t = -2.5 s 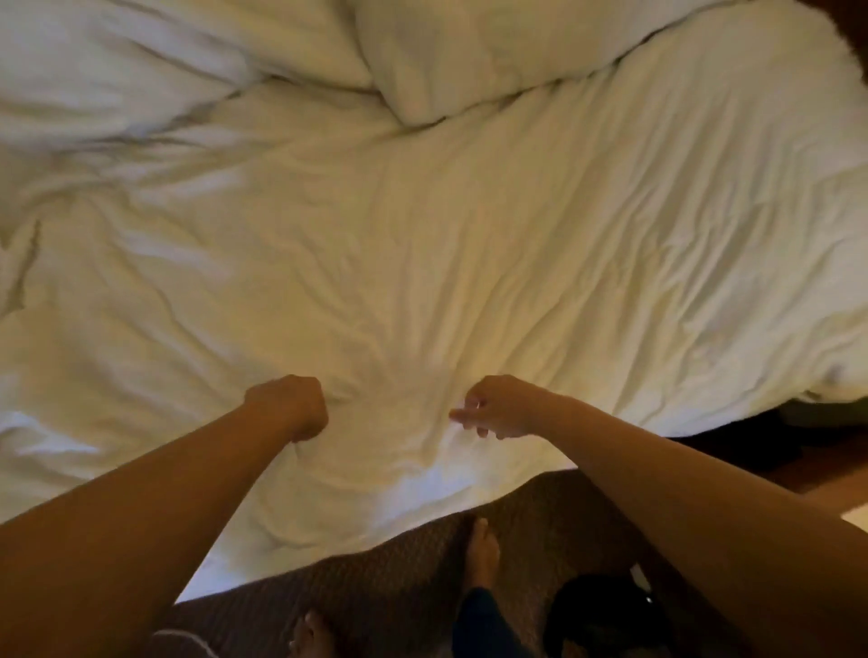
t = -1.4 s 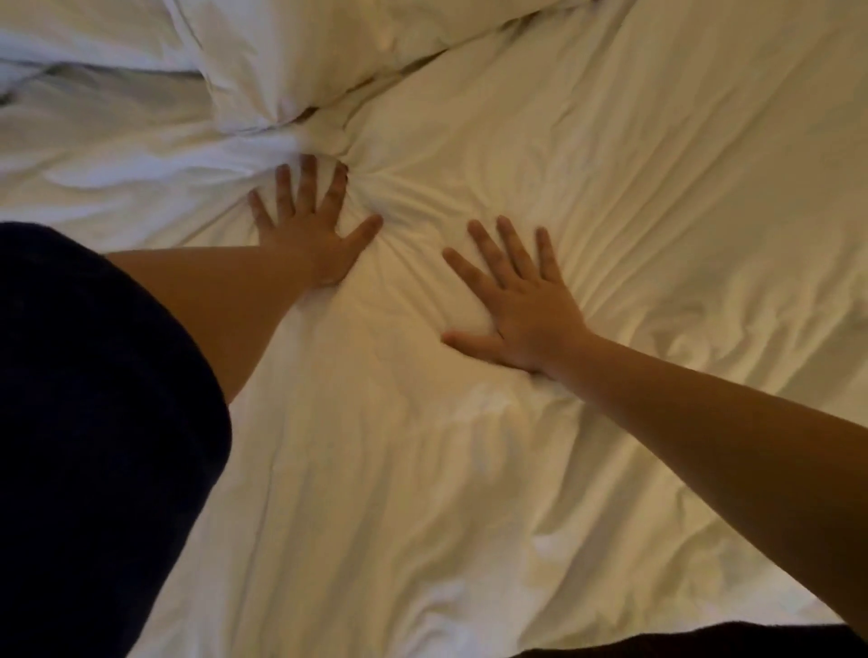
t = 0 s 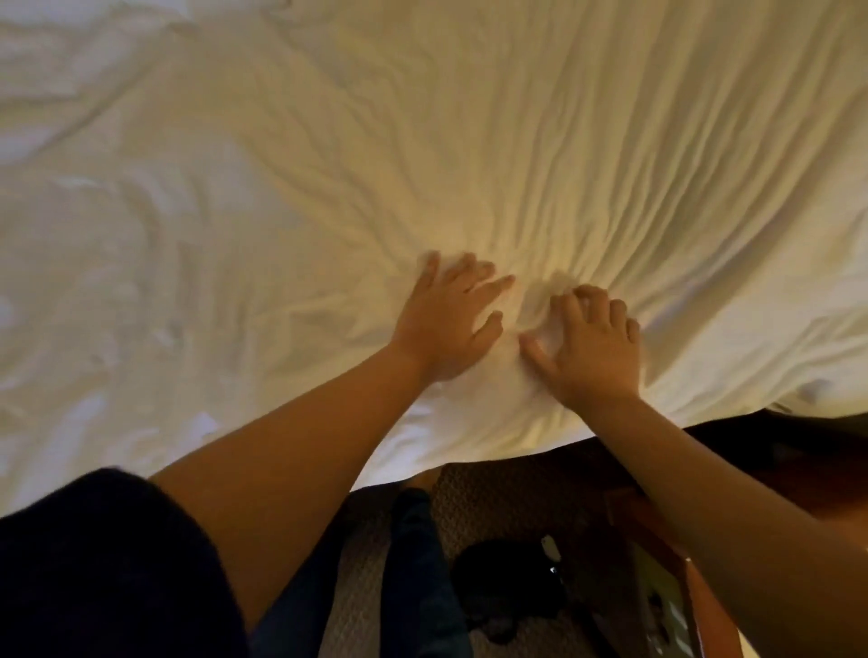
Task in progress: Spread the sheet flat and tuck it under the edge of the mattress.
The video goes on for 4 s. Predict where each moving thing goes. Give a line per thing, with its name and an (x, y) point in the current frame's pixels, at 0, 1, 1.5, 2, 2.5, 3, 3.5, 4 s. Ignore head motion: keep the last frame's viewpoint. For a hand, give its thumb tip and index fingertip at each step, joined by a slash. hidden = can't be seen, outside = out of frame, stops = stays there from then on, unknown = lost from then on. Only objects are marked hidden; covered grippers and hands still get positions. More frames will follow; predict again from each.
white duvet sheet: (434, 204) (274, 124) (274, 124) (274, 124) (274, 124) (274, 124) (274, 124) outside

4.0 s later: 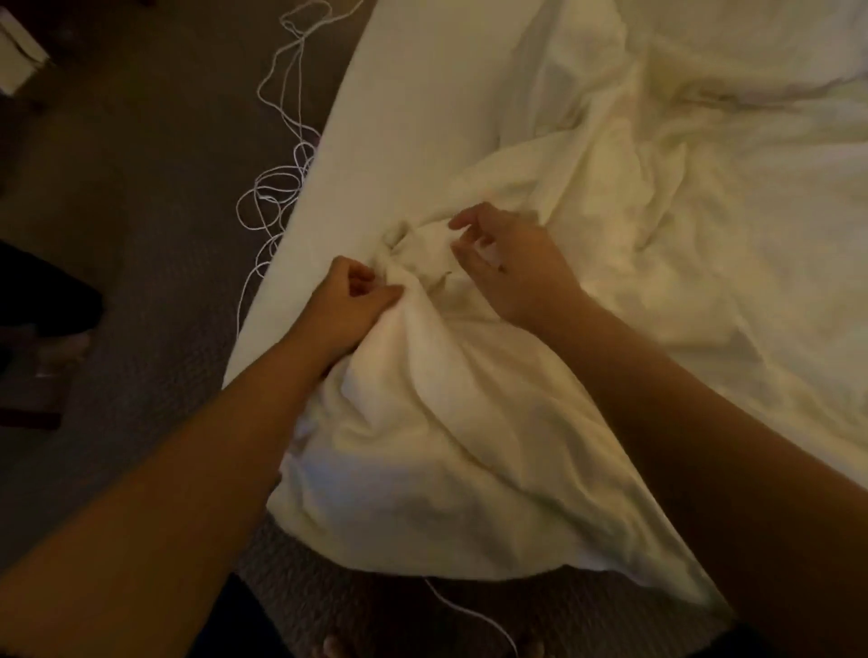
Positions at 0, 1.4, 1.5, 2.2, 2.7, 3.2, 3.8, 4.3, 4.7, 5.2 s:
white duvet sheet: (637, 258) (561, 198) (547, 216) (514, 267) (508, 268) (615, 335) (622, 365) (594, 309) (593, 246) (515, 258)
left hand: (398, 288)/(371, 281) (331, 156)/(302, 160) (335, 193)/(297, 201) (283, 230)/(252, 242) (233, 316)/(199, 336) (534, 479)/(496, 435) (514, 539)/(472, 521) (402, 361)/(391, 296) (297, 187)/(242, 179) (289, 208)/(269, 200)
right hand: (457, 244)/(451, 232) (375, 193)/(432, 156) (389, 211)/(409, 188) (360, 248)/(369, 200) (356, 327)/(378, 331) (519, 441)/(568, 434) (505, 540)/(539, 527) (456, 428)/(455, 353) (444, 262)/(472, 207) (473, 194)/(514, 136)

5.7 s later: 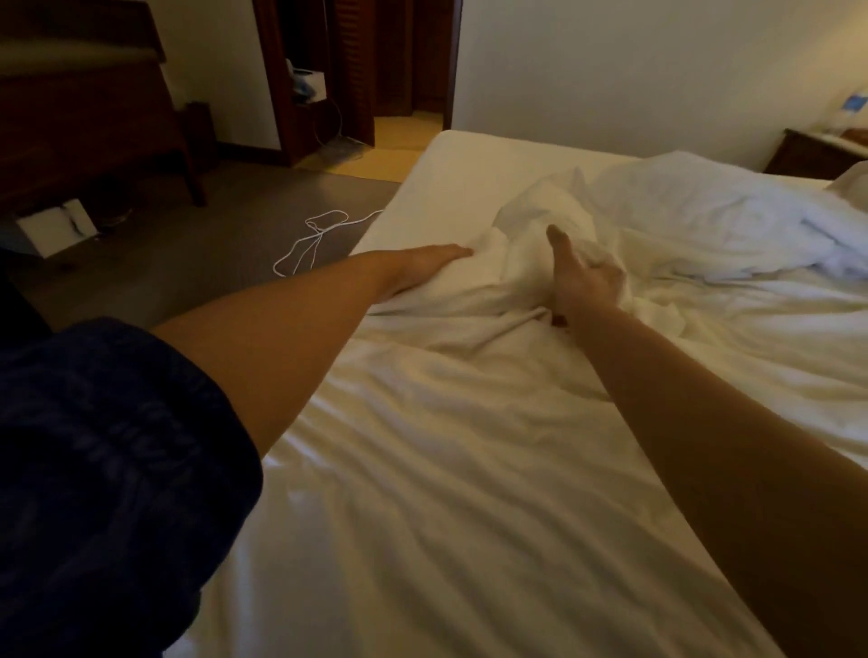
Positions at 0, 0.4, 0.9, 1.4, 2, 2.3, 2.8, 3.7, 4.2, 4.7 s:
white duvet sheet: (542, 366) (526, 315) (550, 312) (530, 336) (459, 371) (511, 345) (495, 332) (525, 385) (528, 426) (691, 455)
left hand: (472, 253)/(464, 270) (404, 177)/(389, 192) (388, 274)/(355, 226) (358, 328)/(303, 301) (268, 289)/(255, 297) (380, 303)/(375, 283) (368, 290)/(354, 264) outside/(111, 579) outside outside
right hand: (550, 223)/(586, 265) (529, 194)/(531, 205) (418, 293)/(449, 259) (367, 330)/(378, 298) (339, 305)/(357, 272) (359, 379)/(383, 314) (371, 354)/(389, 309) (364, 515)/(384, 415) outside/(327, 524) outside/(682, 614)

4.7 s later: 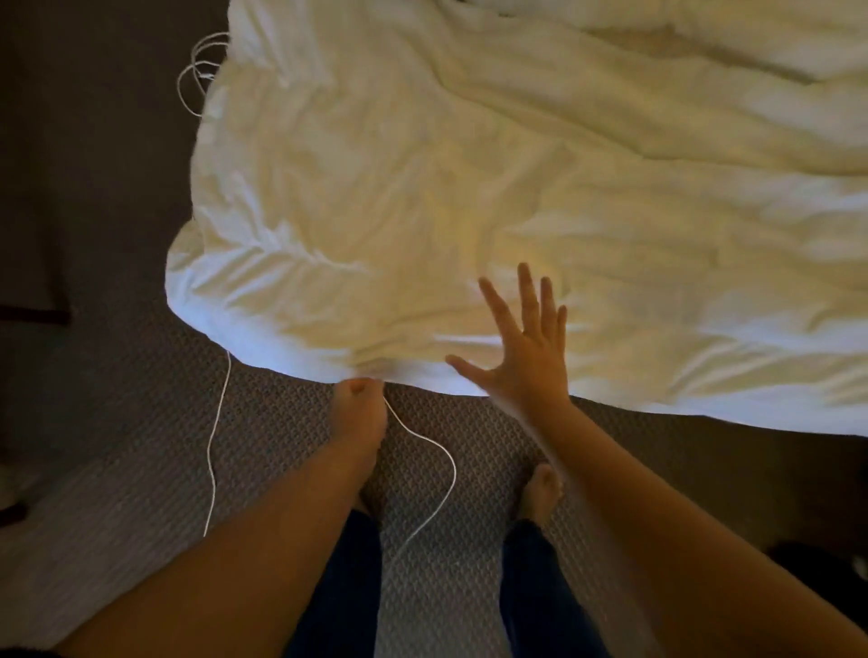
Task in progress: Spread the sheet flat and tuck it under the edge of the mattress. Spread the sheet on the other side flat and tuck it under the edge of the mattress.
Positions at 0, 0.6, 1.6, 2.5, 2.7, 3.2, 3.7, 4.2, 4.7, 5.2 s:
white duvet sheet: (542, 190) (609, 200) (590, 210) (607, 135) (604, 118) (620, 113) (679, 116) (757, 97) stops
left hand: (376, 380)/(379, 387) (463, 384)/(496, 377) (541, 405)/(537, 423) (445, 169)/(388, 146) (583, 189)/(577, 139) (489, 74)/(441, 36) (535, 182)/(492, 139) unknown
right hand: (450, 357)/(487, 278) (692, 361)/(671, 368) (636, 404)/(624, 403) (714, 228)/(760, 195) (593, 186)/(613, 132) (718, 138)/(754, 109) (641, 191)/(669, 159) unknown

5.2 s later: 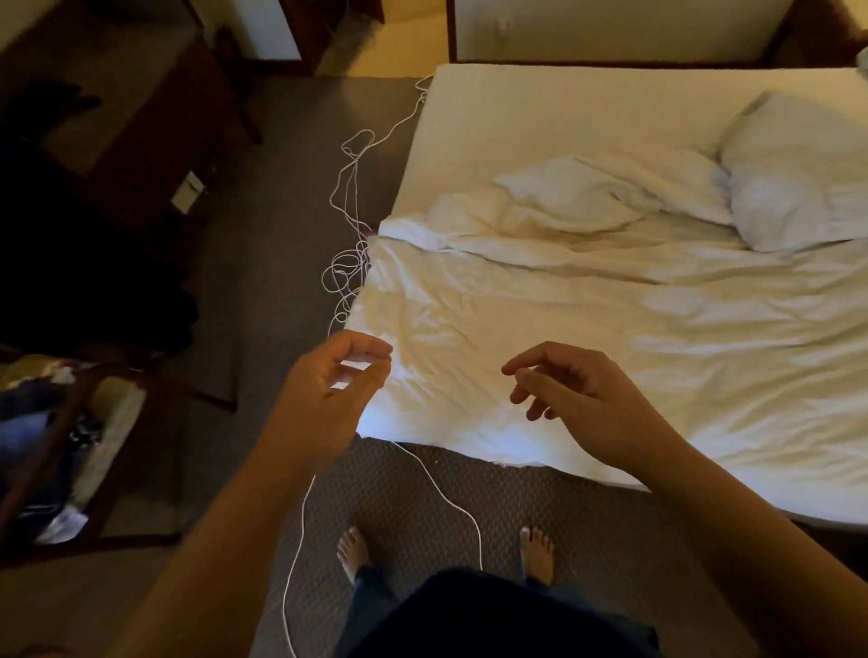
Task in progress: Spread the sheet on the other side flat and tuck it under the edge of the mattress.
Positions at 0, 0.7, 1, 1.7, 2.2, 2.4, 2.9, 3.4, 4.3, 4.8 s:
white duvet sheet: (651, 298) (651, 298) (651, 298) (651, 298) (651, 298) (651, 298) (651, 298) (651, 298) (552, 246) (523, 241)
left hand: (384, 362)/(391, 351) (156, 255)/(158, 242) (177, 155)/(180, 141) (262, 41)/(266, 33) outside outside (506, 21)/(512, 15) (516, 156)/(532, 153) (498, 103)/(497, 129) (467, 99)/(470, 123)
right hand: (524, 370)/(507, 372) (258, 251)/(249, 252) (266, 174)/(258, 173) (307, 88)/(307, 88) (397, 41)/(401, 39) (431, 27)/(437, 25) (465, 74)/(470, 68) (484, 173)/(493, 197) (476, 138)/(484, 151) (444, 140)/(468, 162)

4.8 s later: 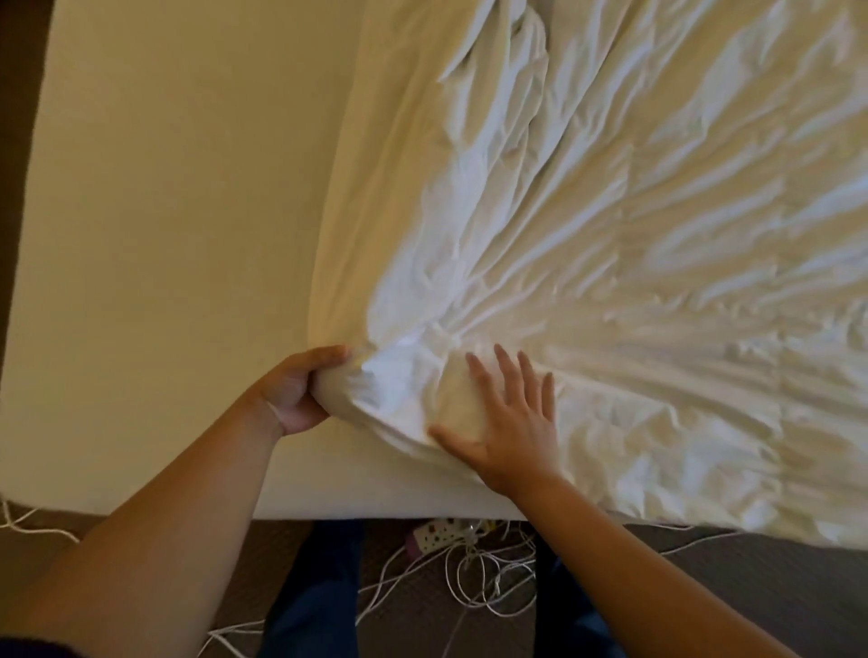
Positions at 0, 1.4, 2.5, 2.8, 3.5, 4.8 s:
white duvet sheet: (597, 231) (576, 302) (566, 336) (563, 354) (615, 309) (710, 311)
left hand: (351, 373)/(377, 360) (462, 466)/(452, 401) (444, 477)/(448, 481) (436, 515)/(434, 519) (606, 406)/(567, 376) (815, 541)/(793, 506)
right hand: (435, 427)/(473, 354) (479, 480)/(510, 427) (591, 483)/(593, 492) (589, 513)/(581, 524) (651, 421)/(666, 427) outside

